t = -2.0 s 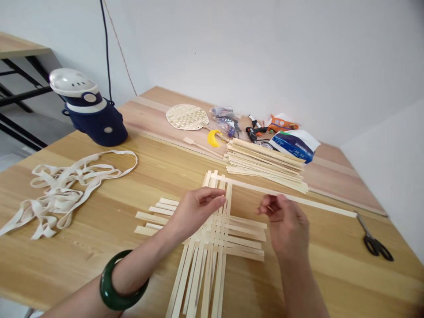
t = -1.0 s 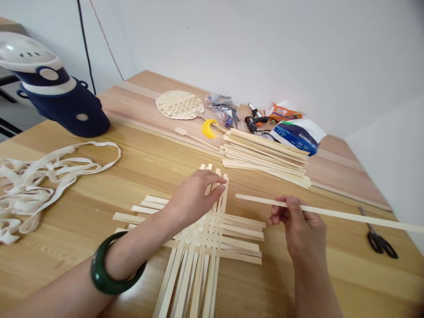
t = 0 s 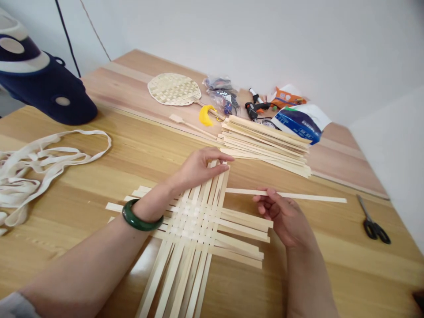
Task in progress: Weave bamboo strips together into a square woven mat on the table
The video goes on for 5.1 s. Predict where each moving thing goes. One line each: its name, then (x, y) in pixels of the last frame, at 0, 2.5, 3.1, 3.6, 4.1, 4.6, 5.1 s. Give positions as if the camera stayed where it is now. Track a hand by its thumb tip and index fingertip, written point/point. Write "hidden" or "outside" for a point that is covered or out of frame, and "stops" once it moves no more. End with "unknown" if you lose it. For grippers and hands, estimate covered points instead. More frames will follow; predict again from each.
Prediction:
long bamboo strip: (284, 194) (263, 192) (251, 193) (259, 191) (270, 192) (265, 193) (270, 193)
partly woven bamboo mat: (192, 223) (206, 236) (208, 235) (215, 231) (215, 232) (211, 234) (206, 225)
left hand: (230, 167)/(235, 162) (240, 160)/(242, 156) (245, 165)/(245, 163) (245, 163)/(242, 159) (240, 160)/(240, 161) (240, 163)/(242, 166) (233, 162)/(237, 161)
right hand: (267, 188)/(257, 190) (256, 186)/(253, 192) (252, 189)/(240, 194) (251, 187)/(242, 191) (256, 184)/(253, 189) (245, 186)/(247, 190) (252, 188)/(242, 191)

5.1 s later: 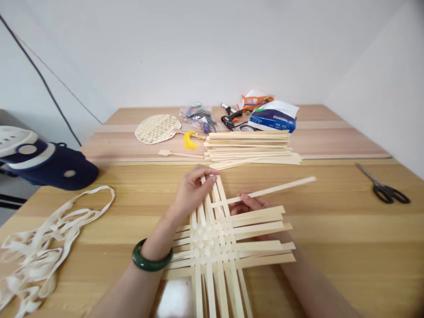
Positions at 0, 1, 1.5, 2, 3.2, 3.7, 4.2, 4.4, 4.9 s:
long bamboo strip: (260, 193) (271, 184) (264, 189) (255, 186) (305, 205) (308, 205) (310, 210) (309, 208) (269, 201)
partly woven bamboo mat: (212, 243) (218, 249) (213, 265) (207, 267) (200, 263) (201, 261) (202, 261) (202, 262) (202, 258)
left hand: (218, 177)/(221, 174) (227, 193)/(231, 167) (223, 210)/(220, 198) (224, 219)/(219, 212) (211, 216)/(207, 210) (217, 218)/(213, 208) (219, 211)/(214, 207) (218, 214)/(213, 205) (209, 205)/(206, 204)
right hand: (242, 194)/(237, 200) (231, 209)/(228, 212) (227, 218)/(221, 211) (224, 223)/(220, 215) (245, 206)/(243, 208) (238, 210)/(232, 210) (236, 210)/(232, 210) (235, 210)/(229, 208) (243, 198)/(239, 201)

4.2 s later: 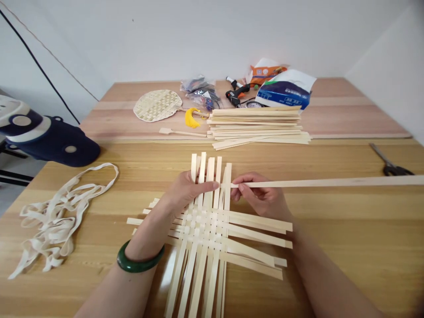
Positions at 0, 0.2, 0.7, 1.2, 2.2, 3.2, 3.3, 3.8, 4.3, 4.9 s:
long bamboo strip: (318, 183) (317, 181) (274, 176) (272, 176) (309, 184) (277, 177) (268, 177) (263, 177) (268, 178) (276, 178)
left hand: (221, 186)/(216, 183) (221, 189)/(216, 181) (211, 179)/(208, 180) (209, 182)/(207, 182) (214, 185)/(210, 181) (212, 179)/(208, 176) (210, 178)/(207, 176) (205, 175)/(202, 176) (203, 177)/(202, 177) (205, 180)/(203, 181)
right hand: (239, 185)/(235, 185) (238, 184)/(231, 183) (246, 173)/(242, 177) (244, 173)/(241, 179) (240, 179)/(237, 181) (242, 175)/(233, 176) (243, 175)/(236, 178) (244, 173)/(238, 177) (238, 176)/(234, 179) (238, 177)/(233, 181)

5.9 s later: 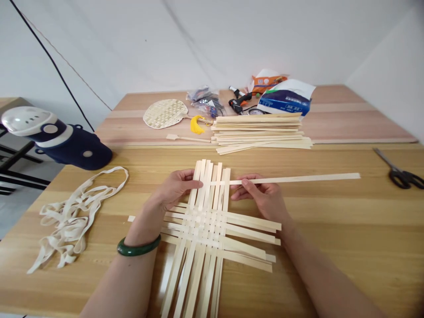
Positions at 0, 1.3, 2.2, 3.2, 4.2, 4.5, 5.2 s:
long bamboo strip: (278, 180) (295, 191) (263, 183) (261, 182) (276, 180) (271, 179) (270, 179)
partly woven bamboo mat: (204, 228) (202, 228) (206, 227) (212, 234) (210, 232) stops
left hand: (207, 186)/(207, 177) (208, 185)/(209, 172) (203, 178)/(200, 179) (203, 176)/(209, 175) (208, 179)/(204, 180) stops

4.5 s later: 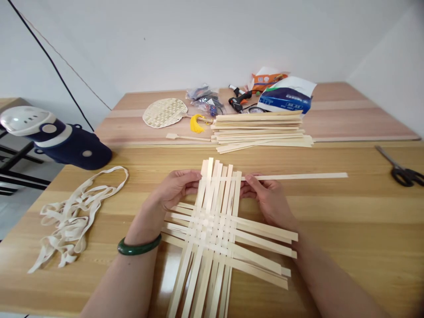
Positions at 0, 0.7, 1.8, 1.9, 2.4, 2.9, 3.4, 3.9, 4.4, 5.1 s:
long bamboo strip: (272, 178) (271, 177) (292, 181) (292, 181) (273, 179) (266, 184) (241, 183) (236, 178) (238, 174) (229, 178)
partly woven bamboo mat: (213, 231) (211, 230) (209, 225) (213, 228) (207, 229) (205, 231) (204, 234) (203, 233) (203, 246) (203, 246)
left hand: (204, 176)/(204, 177) (206, 178)/(203, 178) (212, 178)/(208, 170) (214, 180)/(210, 170) (204, 168)/(203, 173) (202, 168)/(201, 175) (198, 171)/(199, 165) (209, 262)/(215, 239) (234, 246)/(233, 216) (243, 256)/(230, 217)
right hand: (245, 175)/(241, 182) (246, 175)/(241, 183) (247, 174)/(244, 183) (248, 173)/(246, 182) (253, 170)/(248, 180) (239, 178)/(235, 189) (265, 182)/(263, 185) (241, 245)/(230, 221) (257, 175)/(250, 167) (245, 176)/(245, 177)

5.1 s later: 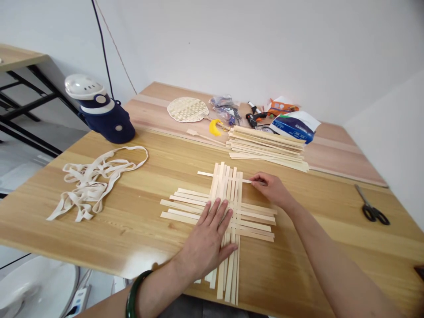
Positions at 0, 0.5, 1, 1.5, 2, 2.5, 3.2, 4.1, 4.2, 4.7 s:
long bamboo strip: (237, 180) (236, 181) (237, 182) (236, 186) (238, 188) (242, 190) (241, 193) stops
right hand: (252, 182)/(250, 183) (247, 183)/(244, 182) (249, 184)/(247, 188) (249, 188)/(249, 193) (251, 191)/(253, 195) (251, 194)/(253, 199) (252, 196)/(254, 200) (232, 205)/(237, 191) (234, 204)/(240, 191) (257, 199)/(255, 199)

